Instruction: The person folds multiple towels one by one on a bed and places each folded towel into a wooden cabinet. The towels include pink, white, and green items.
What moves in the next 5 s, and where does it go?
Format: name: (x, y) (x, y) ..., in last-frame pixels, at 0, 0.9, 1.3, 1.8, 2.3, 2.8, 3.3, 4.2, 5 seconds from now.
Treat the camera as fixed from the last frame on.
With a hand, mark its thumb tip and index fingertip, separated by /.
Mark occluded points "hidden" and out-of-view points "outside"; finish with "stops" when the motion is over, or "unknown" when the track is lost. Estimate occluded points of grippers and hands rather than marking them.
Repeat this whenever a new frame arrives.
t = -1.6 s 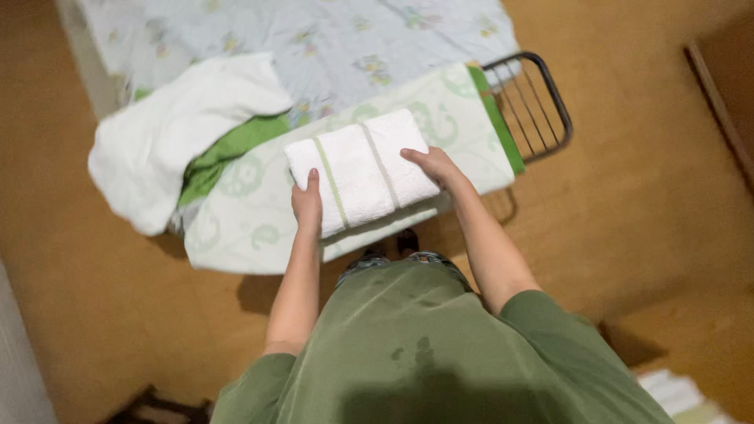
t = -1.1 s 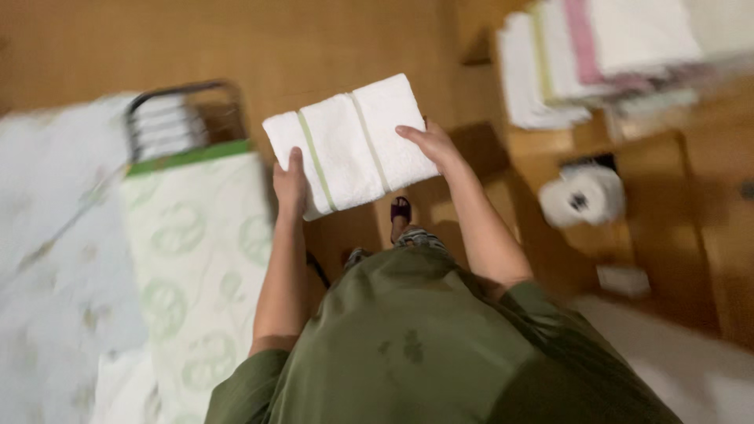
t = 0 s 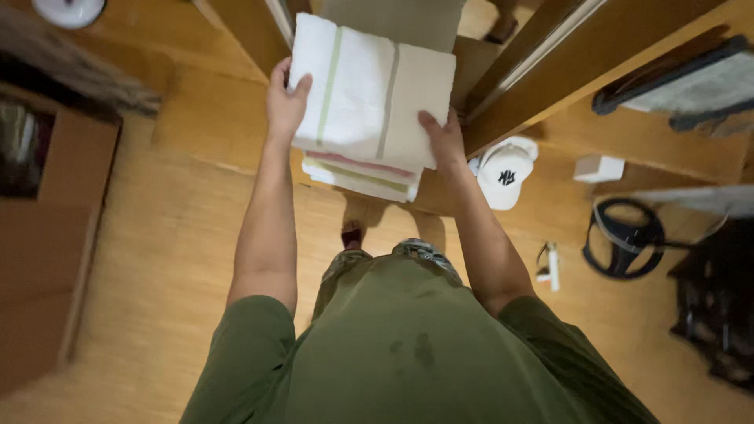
left hand: (308, 75)/(293, 57) (363, 121)/(346, 87) (365, 122)/(354, 96) (554, 285)/(560, 285) outside outside outside outside outside
right hand: (423, 113)/(434, 101) (400, 121)/(415, 102) (406, 129)/(418, 112) (565, 307)/(564, 298) outside outside outside outside outside

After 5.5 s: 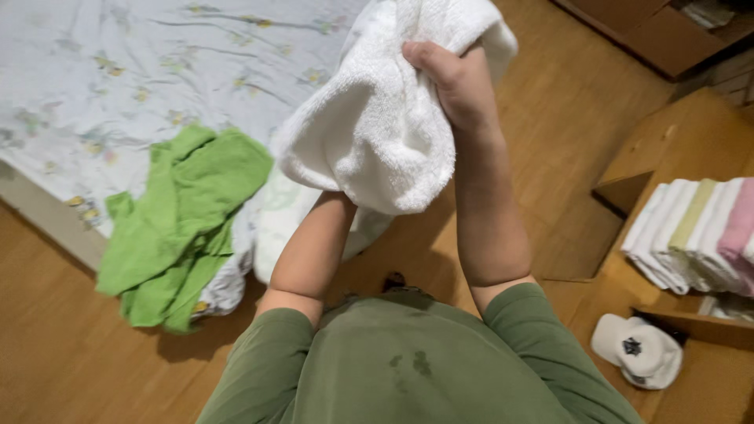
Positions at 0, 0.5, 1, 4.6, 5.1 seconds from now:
white towel with beige stripes: (379, 112) (389, 123) (375, 110) outside (423, 94)
left hand: (369, 114)/(390, 75) (300, 88)/(309, 72) (301, 66)/(306, 53) (68, 154)/(62, 159) (320, 227)/(305, 231)
right hand: (414, 48)/(408, 24) (381, 53)/(394, 69) (437, 129)/(433, 121) outside outside

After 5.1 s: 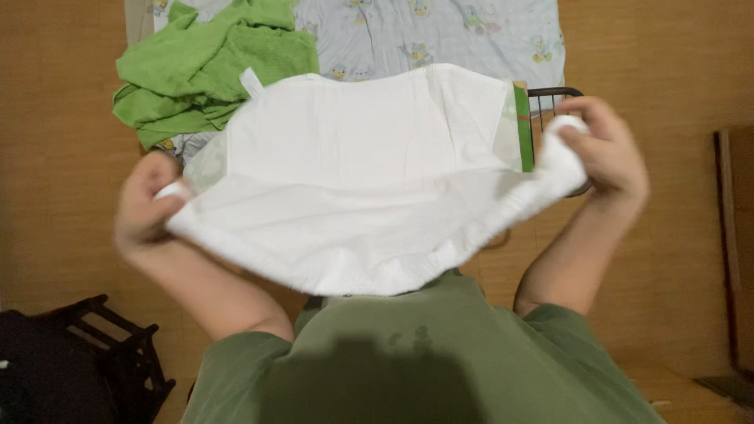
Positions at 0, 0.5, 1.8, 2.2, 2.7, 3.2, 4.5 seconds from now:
white towel with beige stripes: (371, 183) (379, 157) (375, 168) (376, 164) (349, 163) (352, 165) (373, 160)
left hand: (176, 200)/(163, 191) (361, 161)/(352, 132) (269, 109)/(264, 109) (273, 111)/(259, 105) (279, 110)/(265, 107) (237, 96)/(228, 102) (253, 154)/(236, 157)
right hand: (559, 132)/(558, 107) (480, 116)/(506, 115) (499, 113)/(506, 110) (526, 84)/(524, 79) (398, 137)/(403, 132) (453, 98)/(456, 98) (501, 137)/(510, 141)

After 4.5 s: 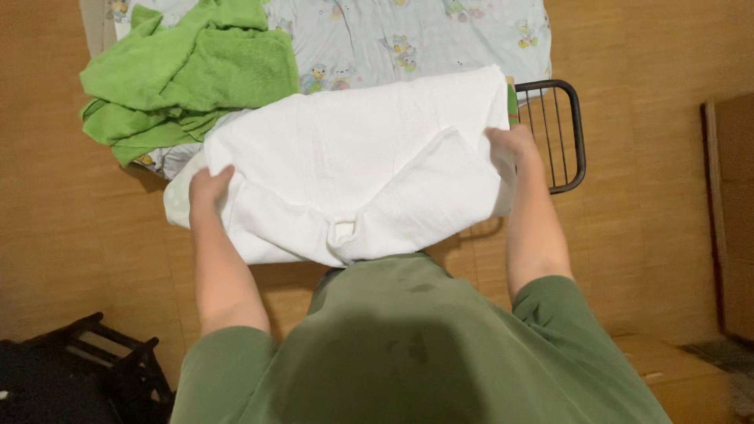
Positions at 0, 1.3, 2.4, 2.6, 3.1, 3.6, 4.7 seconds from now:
white towel with beige stripes: (359, 165) (329, 37) (359, 163) (359, 165) (363, 162) (359, 156) (354, 160)
left hand: (233, 168)/(216, 171) (20, 43)/(42, 37) (224, 206)/(196, 209) (284, 141)/(281, 126) (376, 110)/(369, 102) (414, 146)/(406, 119) (414, 164)/(405, 135)
right hand: (491, 132)/(500, 135) (607, 3)/outside (502, 175)/(508, 177) (495, 137)/(501, 140) (505, 113)/(505, 112) (491, 137)/(513, 133) (488, 178)/(524, 158)

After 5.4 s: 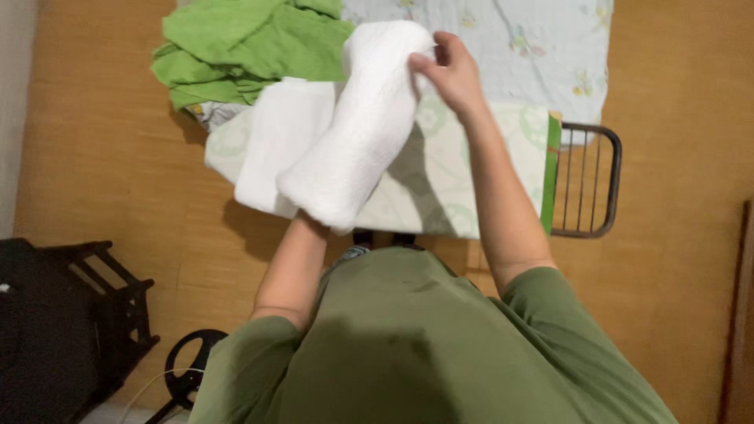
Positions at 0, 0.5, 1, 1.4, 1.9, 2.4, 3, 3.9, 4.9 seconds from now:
white towel with beige stripes: (344, 132) (349, 81) (421, 40) (395, 161) (398, 152) (400, 182) (393, 142) (401, 144) (408, 158)
left hand: (322, 120)/(350, 103) (206, 58)/(259, 34) outside (333, 214)/(330, 210) (327, 222)/(326, 180) (323, 254)/(333, 236) (341, 155)/(333, 155) (352, 137)/(319, 127) (372, 129)/(363, 124)
right hand: (416, 60)/(435, 36) outside (608, 17)/outside (458, 221)/(459, 204) (481, 202)/(480, 162) (495, 237)/(488, 214) (452, 135)/(450, 133) (464, 152)/(481, 141) (454, 172)/(459, 174)

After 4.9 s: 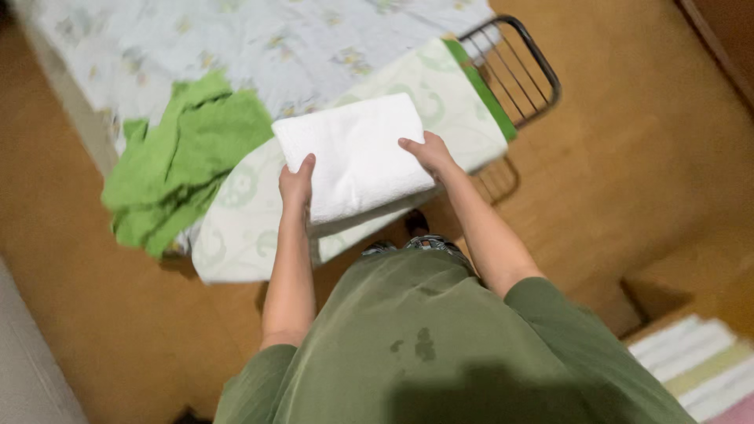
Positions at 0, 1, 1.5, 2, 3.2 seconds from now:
white towel with beige stripes: (353, 159) outside outside outside outside
left hand: (312, 158)/(304, 160) outside outside outside outside
right hand: (402, 142)/(409, 141) outside outside outside outside

